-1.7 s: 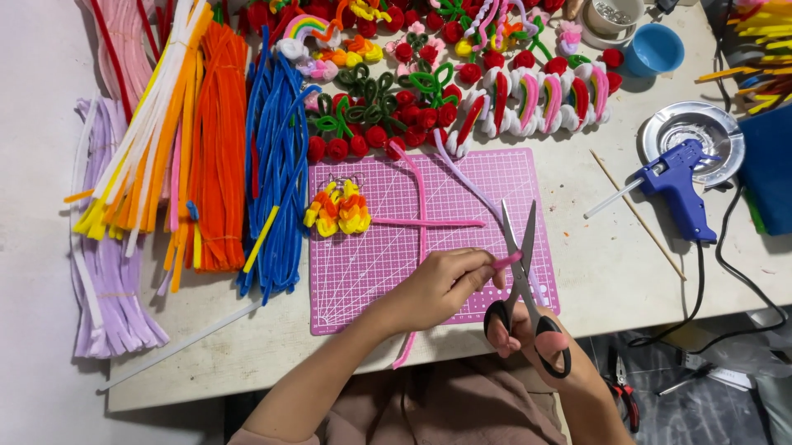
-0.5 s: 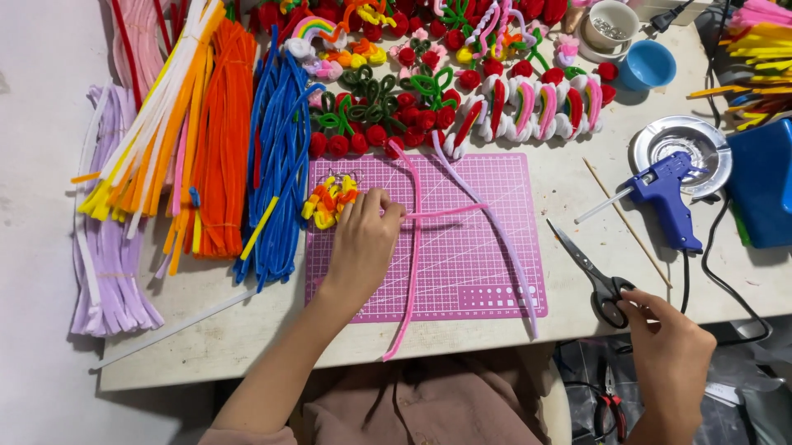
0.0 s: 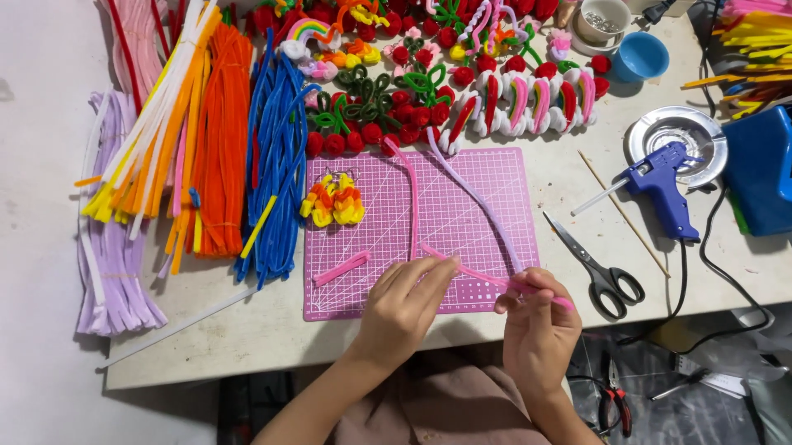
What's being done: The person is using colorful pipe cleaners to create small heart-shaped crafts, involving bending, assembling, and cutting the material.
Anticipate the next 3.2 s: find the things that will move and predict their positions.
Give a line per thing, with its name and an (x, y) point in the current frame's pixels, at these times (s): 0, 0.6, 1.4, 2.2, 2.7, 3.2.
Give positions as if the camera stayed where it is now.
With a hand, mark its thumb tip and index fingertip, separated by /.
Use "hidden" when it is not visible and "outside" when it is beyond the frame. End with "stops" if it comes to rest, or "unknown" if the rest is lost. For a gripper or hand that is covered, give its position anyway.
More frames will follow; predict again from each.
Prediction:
short pink pipe cleaner piece: (495, 279) (477, 288) (447, 262) (469, 277) (396, 213) (396, 230)
left hand: (450, 273)/(454, 259) (475, 288)/(469, 274) (435, 265)/(438, 257) (473, 287)/(469, 265) (400, 223)/(413, 215) (401, 238)/(413, 244)
right hand: (546, 294)/(530, 276) (486, 292)/(492, 282) (469, 288)/(478, 261) (474, 275)/(468, 273) (616, 286)/(638, 267) (626, 308)/(645, 306)

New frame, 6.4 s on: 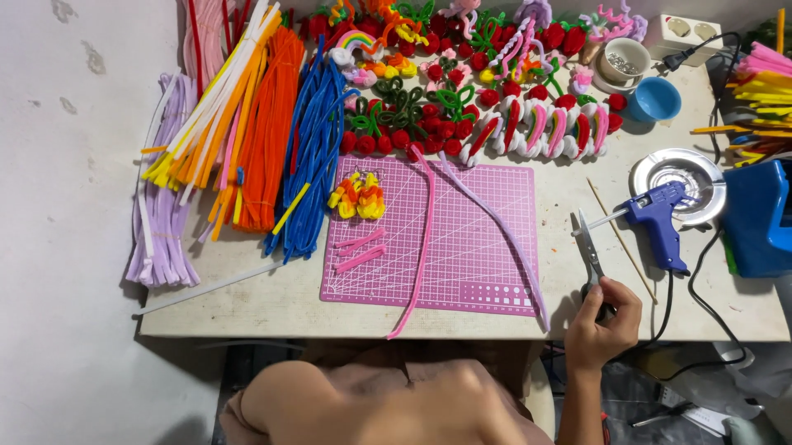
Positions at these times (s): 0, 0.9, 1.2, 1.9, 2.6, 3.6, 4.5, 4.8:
black-handled scissors: (595, 269) (619, 258) stops
long pink pipe cleaner: (426, 244) (424, 221) (475, 185) (527, 169) (536, 118) (498, 108) (313, 67) (262, 105)
right hand: (603, 286)/(606, 280) (434, 290)/(433, 289) (475, 267)/(484, 272) (623, 155)/(636, 150) (554, 132)/(553, 136) (513, 140)/(512, 147) (535, 167)/(541, 195) (686, 184)/(643, 195)

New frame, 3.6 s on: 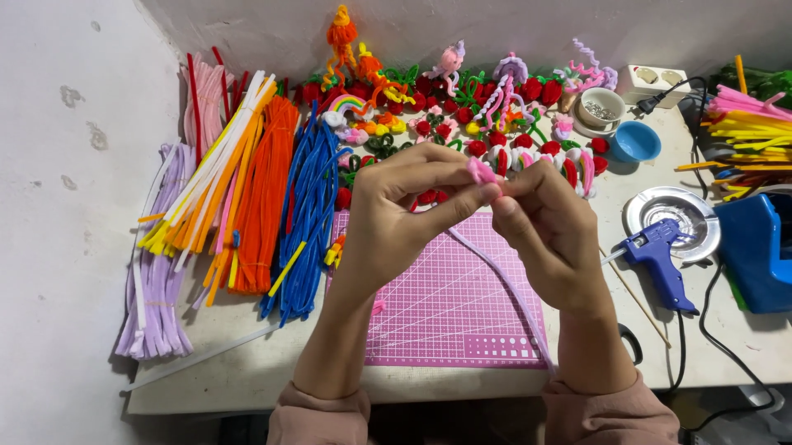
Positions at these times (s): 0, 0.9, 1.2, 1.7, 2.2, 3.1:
black-handled scissors: (626, 340) (626, 340) (626, 340) (626, 340) (601, 327) (602, 321)
long pink pipe cleaner: (483, 173) (302, 149) (253, 188) (294, 193) (366, 102) (563, 202)
left hand: (490, 194)/(491, 174) (259, 138)/(272, 136) (199, 176)/(206, 166) (125, 376)/(254, 261) (402, 161)/(361, 94) (502, 215)/(512, 187)
right hand: (500, 205)/(500, 210) (525, 228)/(535, 253) (677, 242)/(636, 250) (617, 361)/(632, 367) (624, 355)/(637, 357) (656, 414)/(511, 357)

